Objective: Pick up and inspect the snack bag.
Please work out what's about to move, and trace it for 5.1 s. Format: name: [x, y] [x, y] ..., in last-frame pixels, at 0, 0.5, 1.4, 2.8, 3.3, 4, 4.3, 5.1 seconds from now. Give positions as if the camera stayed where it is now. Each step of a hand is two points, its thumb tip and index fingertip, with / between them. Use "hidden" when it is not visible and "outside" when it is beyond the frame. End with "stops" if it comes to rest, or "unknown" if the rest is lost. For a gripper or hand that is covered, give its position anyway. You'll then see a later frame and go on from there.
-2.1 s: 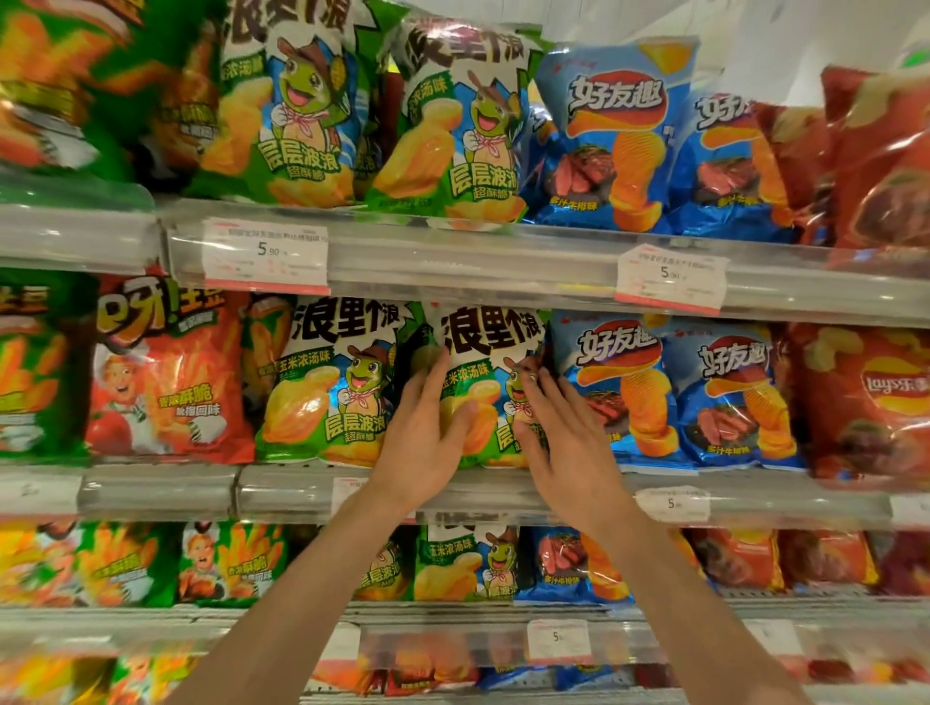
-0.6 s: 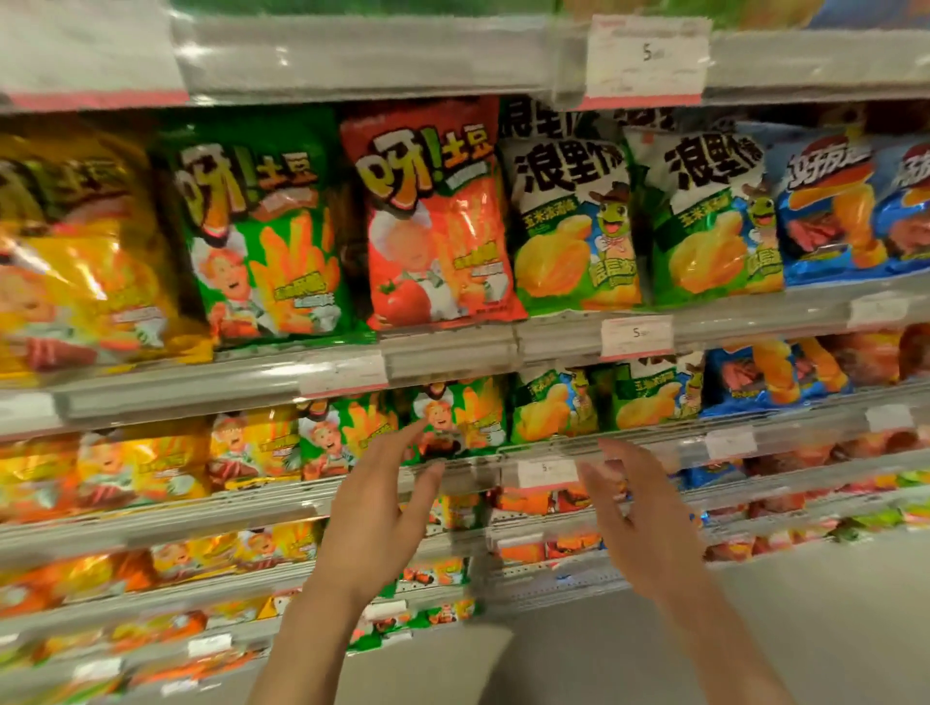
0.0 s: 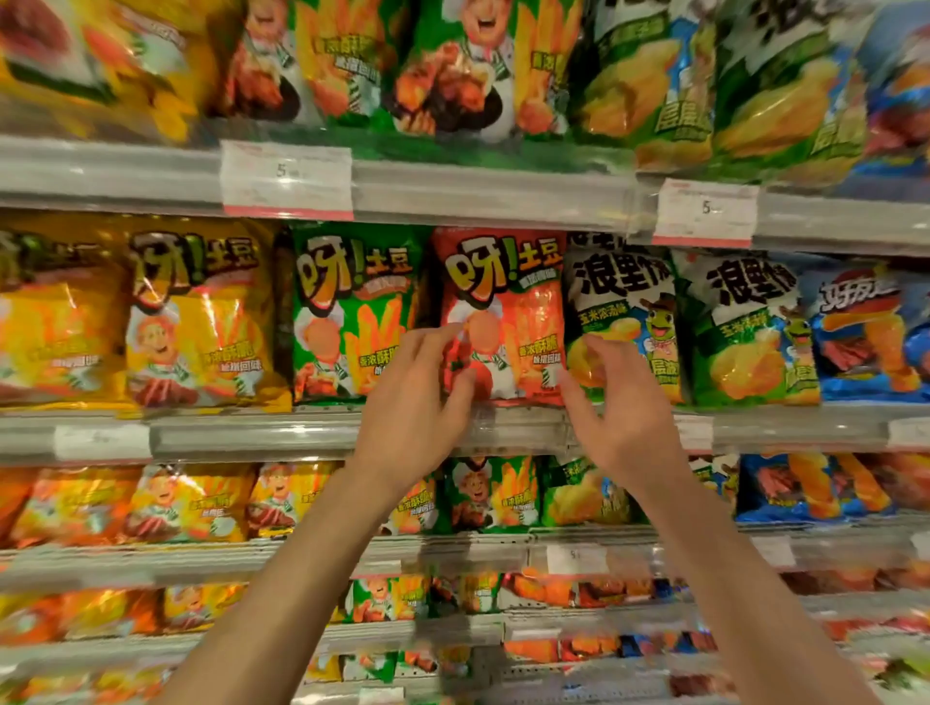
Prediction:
red potato stick snack bag: [503, 315] [506, 315] [546, 351] outside outside outside outside outside
left hand: [473, 366]/[459, 321] [477, 347]/[456, 290] [514, 361]/[489, 318] outside outside outside outside outside
right hand: [562, 373]/[587, 338] [531, 333]/[543, 324] [595, 360]/[589, 367] outside outside outside outside outside

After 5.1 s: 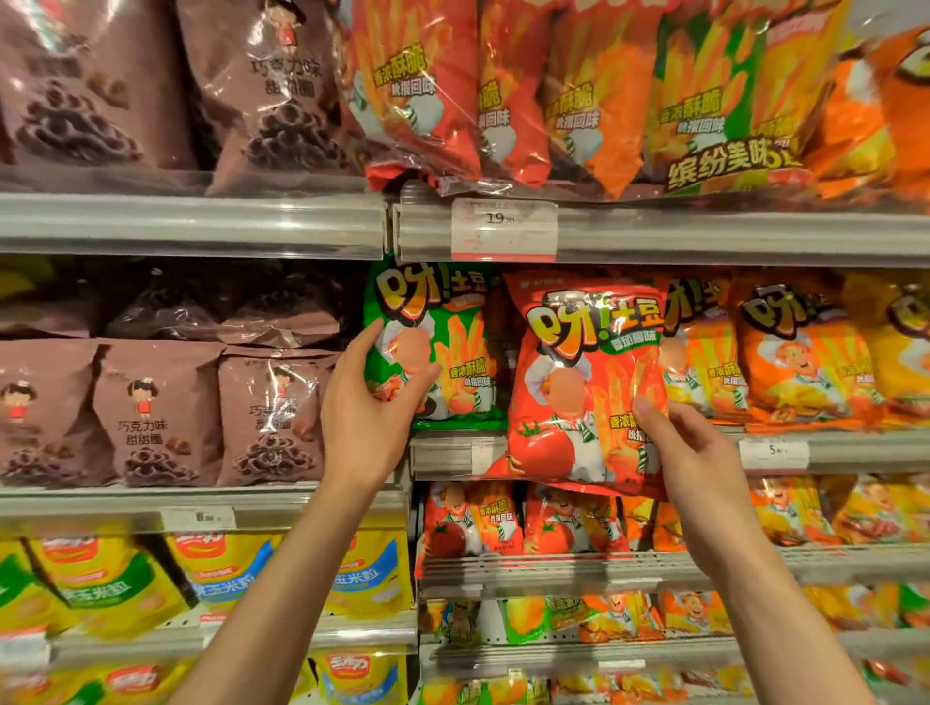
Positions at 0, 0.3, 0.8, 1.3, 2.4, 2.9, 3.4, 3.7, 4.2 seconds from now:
red potato stick snack bag: [584, 381] [557, 368] [466, 352] [466, 349] [455, 349] [455, 349] [455, 349] hidden hidden
green potato stick snack bag: [433, 346] [380, 356] [335, 377] [344, 379] [396, 429] [552, 529] outside outside outside
left hand: [434, 364]/[382, 319] [367, 379]/[317, 325] [314, 419]/[263, 353] [325, 418]/[281, 357] [358, 474]/[333, 420] [526, 563]/[503, 501] outside outside outside
right hand: [646, 395]/[637, 392] [603, 375]/[600, 392] [488, 352]/[501, 344] [463, 419]/[473, 345] [409, 463]/[429, 427] [600, 585]/[605, 533] outside outside outside

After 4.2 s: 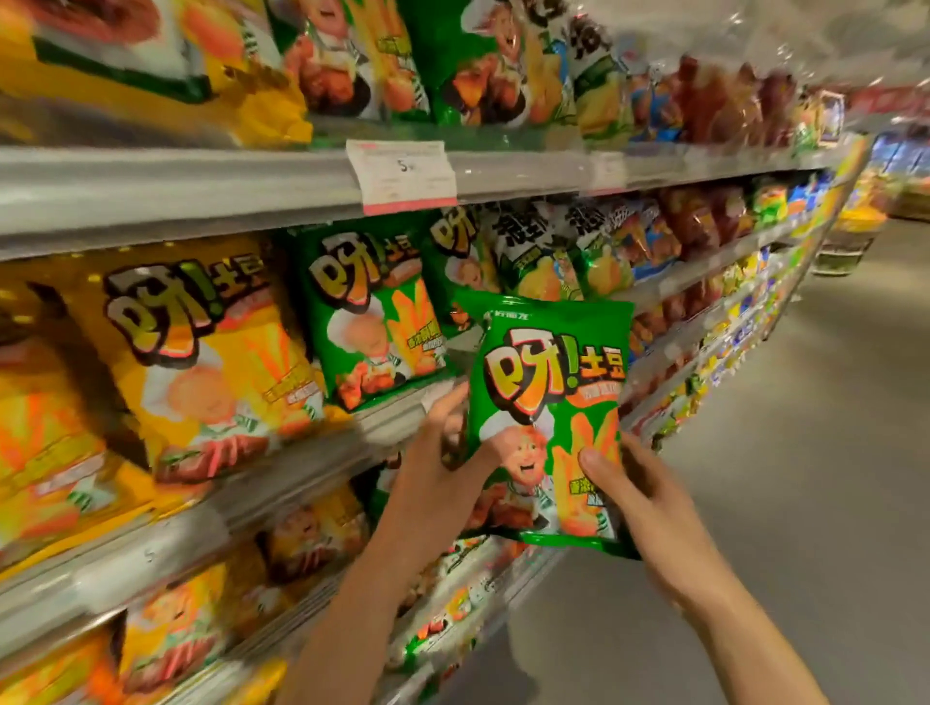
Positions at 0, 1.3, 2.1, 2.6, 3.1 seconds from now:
green potato stick snack bag: [549, 422] [507, 271] [515, 270] stops
left hand: [515, 430]/[496, 378] [504, 276]/[446, 236] [430, 305]/[394, 266] [432, 300]/[397, 277] [495, 280]/[471, 236]
right hand: [585, 459]/[576, 432] [502, 277]/[487, 255] [469, 304]/[466, 235] [484, 284]/[471, 229] [513, 283]/[502, 240]

